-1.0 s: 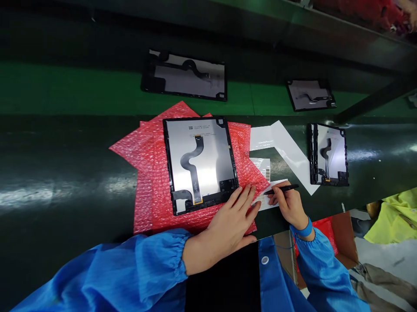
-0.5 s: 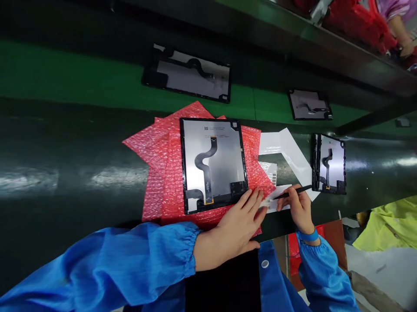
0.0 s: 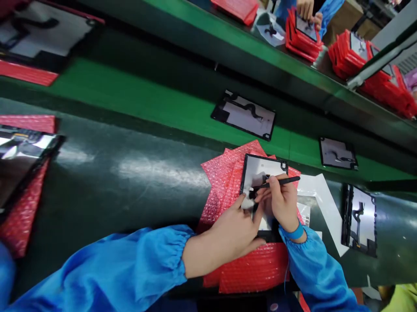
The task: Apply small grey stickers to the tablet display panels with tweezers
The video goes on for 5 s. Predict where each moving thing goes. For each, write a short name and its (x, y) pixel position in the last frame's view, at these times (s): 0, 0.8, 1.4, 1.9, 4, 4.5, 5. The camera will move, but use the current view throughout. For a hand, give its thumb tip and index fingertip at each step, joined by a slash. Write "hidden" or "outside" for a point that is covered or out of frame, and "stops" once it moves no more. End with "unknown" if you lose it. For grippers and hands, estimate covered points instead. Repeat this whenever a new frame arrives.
black tweezers: (279, 182) (269, 170) (275, 170) (309, 209) (319, 212) (323, 211) (333, 211)
tablet display panel: (263, 192) (263, 192) (263, 192) (263, 200) (224, 100) stops
tablet display panel: (244, 114) (244, 114) (244, 114) (244, 114) hidden (237, 212) (254, 214)
red bubble wrap bag: (258, 221) (258, 221) (258, 221) (264, 224) (243, 131) stops
left hand: (264, 242)/(261, 203) (262, 238)/(259, 206) (267, 235)/(257, 212) (235, 197)/(231, 205) unknown
right hand: (272, 176)/(271, 183) (261, 164)/(260, 173) (271, 164)/(267, 172) (308, 204)/(300, 206) (326, 210)/(308, 205) (332, 211)/(316, 205) (339, 208)/(325, 205)

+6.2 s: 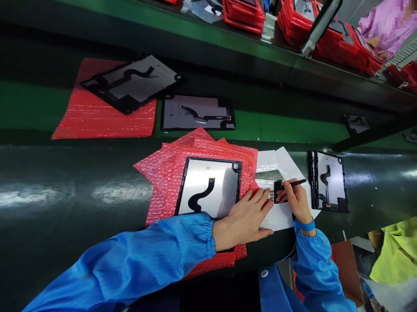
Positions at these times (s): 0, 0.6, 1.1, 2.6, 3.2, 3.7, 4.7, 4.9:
black tweezers: (291, 185) (273, 185) (259, 183) (289, 215) (285, 212) (262, 190) (210, 172) (211, 171)
left hand: (274, 233)/(271, 202) (257, 249)/(251, 227) (236, 222)/(236, 199) (242, 224)/(241, 199) (252, 265)/(256, 228) (237, 260)/(232, 229) (216, 237)/(212, 210) (216, 240)/(211, 208)
right hand: (285, 182)/(283, 185) (272, 179)/(268, 185) (255, 179)/(254, 186) (284, 212)/(281, 216) (278, 210)/(277, 214) (255, 185)/(255, 193) (197, 169)/(204, 177) (197, 169)/(204, 174)

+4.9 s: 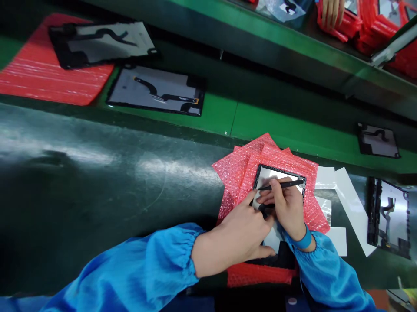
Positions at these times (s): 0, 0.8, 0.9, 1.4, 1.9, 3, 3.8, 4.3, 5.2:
black tweezers: (281, 185) (318, 210) (339, 219) (316, 202) (312, 197) (363, 219) (346, 213) (358, 216) (319, 195)
tablet display panel: (277, 215) (292, 238) (295, 213) (273, 108) stops
tablet display panel: (156, 90) (156, 90) (156, 90) (156, 90) (168, 87) (267, 208) (273, 206) stops
red bubble wrap bag: (274, 218) (285, 246) (288, 220) (268, 115) stops
left hand: (273, 253)/(267, 217) (265, 211)/(260, 207) (268, 175)/(263, 168) (212, 78)/(202, 67) (210, 109)/(202, 97) (270, 258)/(278, 241) (321, 256)/(320, 220) (324, 261)/(323, 221) (290, 229)/(291, 209)
right hand: (271, 180)/(269, 184) (319, 204)/(308, 205) (341, 213)/(331, 211) (313, 198)/(307, 195) (311, 194)/(304, 192) (372, 216)/(354, 213) (343, 209)/(333, 210) (360, 211)/(346, 212) (317, 190)/(309, 195)

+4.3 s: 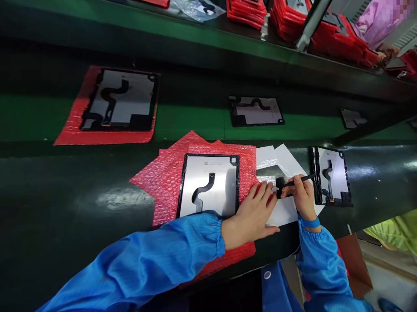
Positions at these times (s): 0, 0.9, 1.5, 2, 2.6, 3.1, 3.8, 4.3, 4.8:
black tweezers: (297, 181) (256, 173) (256, 173) (257, 173) (293, 207) (289, 211) (292, 204) (212, 164) (205, 164)
left hand: (279, 231)/(275, 196) (237, 212)/(237, 193) (238, 212)/(239, 191) (240, 210)/(240, 188) (241, 211)/(237, 187) (259, 256)/(262, 225) (268, 270)/(266, 224) (223, 226)/(219, 192) (221, 227)/(218, 198)
right hand: (295, 176)/(290, 182) (251, 168)/(251, 176) (250, 168)/(250, 177) (251, 166)/(252, 175) (286, 204)/(285, 209) (281, 209)/(282, 215) (290, 198)/(287, 205) (196, 159)/(207, 170) (189, 159)/(200, 170)

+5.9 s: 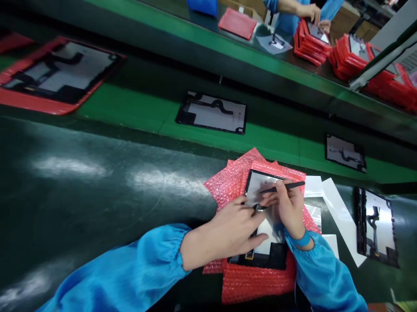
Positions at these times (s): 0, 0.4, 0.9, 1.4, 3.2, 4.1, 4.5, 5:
black tweezers: (283, 187) (300, 210) (307, 213) (313, 213) (306, 214) (340, 224) stops
tablet display panel: (264, 218) (267, 222) (282, 234) (268, 225) (244, 122) stops
tablet display panel: (212, 113) (212, 113) (212, 113) (212, 113) hidden (277, 215) stops
red bubble wrap bag: (262, 232) (262, 232) (270, 239) (259, 238) (238, 134) stops
left hand: (263, 234)/(256, 221) (247, 212)/(241, 220) (267, 223)/(259, 225) (248, 207)/(246, 201) unknown
right hand: (279, 180)/(275, 188) (298, 204)/(290, 209) (309, 207)/(297, 208) (316, 208)/(304, 209) (310, 209)/(296, 213) (337, 220)/(327, 221) (335, 220)/(326, 222) (332, 219)/(324, 221)

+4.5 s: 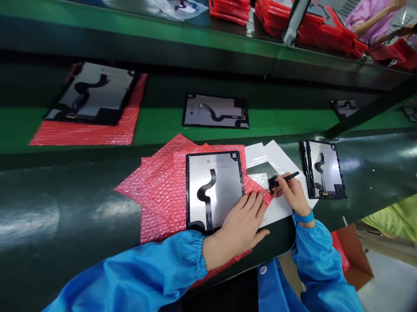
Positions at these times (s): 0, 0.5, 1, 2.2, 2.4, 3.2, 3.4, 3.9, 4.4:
black tweezers: (285, 179) (285, 178) (285, 176) (258, 168) (259, 167) (266, 167) (287, 180) (285, 209) (284, 209)
left hand: (269, 230)/(265, 201) (268, 232)/(266, 201) (267, 230)/(267, 199) (246, 204)/(242, 185) (246, 203)/(242, 185) (246, 203)/(241, 181) (247, 200)/(240, 178) (261, 257)/(264, 224) (259, 259)/(264, 222)
right hand: (278, 177)/(277, 182) (277, 177)/(276, 182) (280, 173)/(279, 180) (254, 162)/(252, 170) (253, 162)/(252, 170) (264, 161)/(261, 168) (283, 176)/(280, 181) (278, 207)/(276, 212) (276, 209)/(274, 213)

